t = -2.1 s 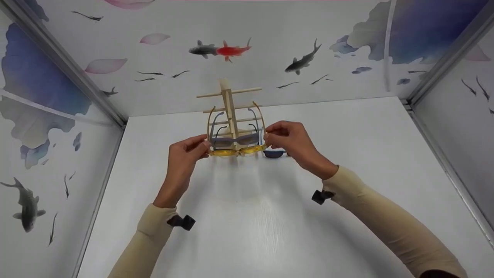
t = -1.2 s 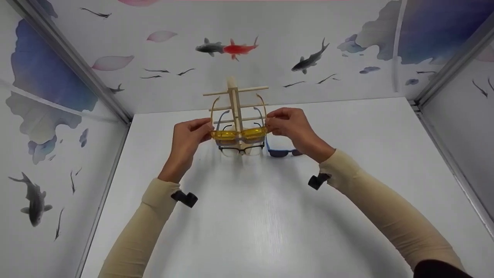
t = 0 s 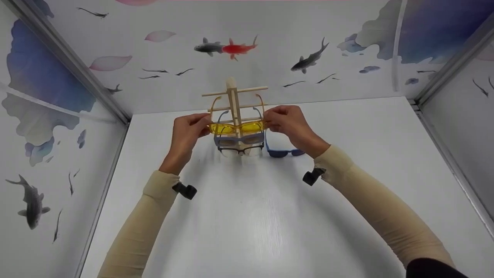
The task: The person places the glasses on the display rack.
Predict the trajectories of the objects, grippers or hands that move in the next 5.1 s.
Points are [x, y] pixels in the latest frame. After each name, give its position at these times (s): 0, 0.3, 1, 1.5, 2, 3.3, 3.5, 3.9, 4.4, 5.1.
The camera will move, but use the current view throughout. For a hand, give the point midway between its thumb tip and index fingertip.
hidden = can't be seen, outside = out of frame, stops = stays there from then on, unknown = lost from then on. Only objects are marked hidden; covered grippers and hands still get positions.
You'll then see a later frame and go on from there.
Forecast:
blue-framed sunglasses: [289, 151] [289, 151] [289, 151] [289, 151] [289, 151] [289, 151] [289, 151] [290, 152] [297, 161] [301, 171]
left hand: [214, 118] [208, 125] [207, 148] [228, 165] [248, 169] [276, 158] [275, 157] [276, 157] [279, 160] [280, 162]
right hand: [268, 115] [279, 119] [297, 136] [307, 144] [313, 148] [314, 148] [314, 146] [313, 146] [319, 154] [325, 161]

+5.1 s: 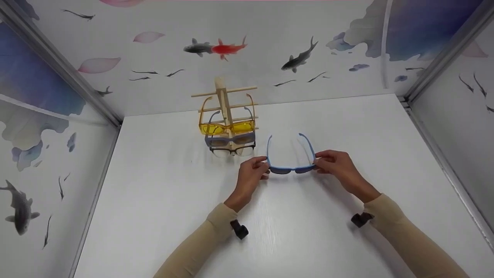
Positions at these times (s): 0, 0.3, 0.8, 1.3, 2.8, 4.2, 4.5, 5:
blue-framed sunglasses: [293, 169] [293, 173] [292, 178] [292, 178] [295, 163] [282, 142] [276, 137] [263, 128]
left hand: [272, 161] [271, 164] [270, 167] [269, 166] [268, 151] [252, 129] [245, 125] [232, 116]
right hand: [317, 159] [318, 163] [319, 168] [320, 168] [326, 153] [317, 131] [311, 125] [299, 117]

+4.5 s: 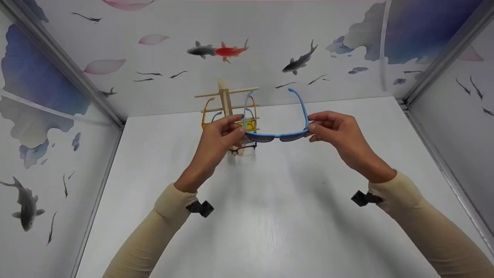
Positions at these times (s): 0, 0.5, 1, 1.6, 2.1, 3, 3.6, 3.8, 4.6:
blue-framed sunglasses: [277, 136] [264, 128] [247, 120] [231, 113] stops
left hand: [247, 124] [234, 116] [217, 109] [204, 105] [199, 103] [203, 104] [204, 104] [204, 104] [196, 109]
right hand: [311, 125] [300, 117] [281, 108] [265, 102] [258, 100] [258, 100] [259, 102] [260, 102] [277, 106]

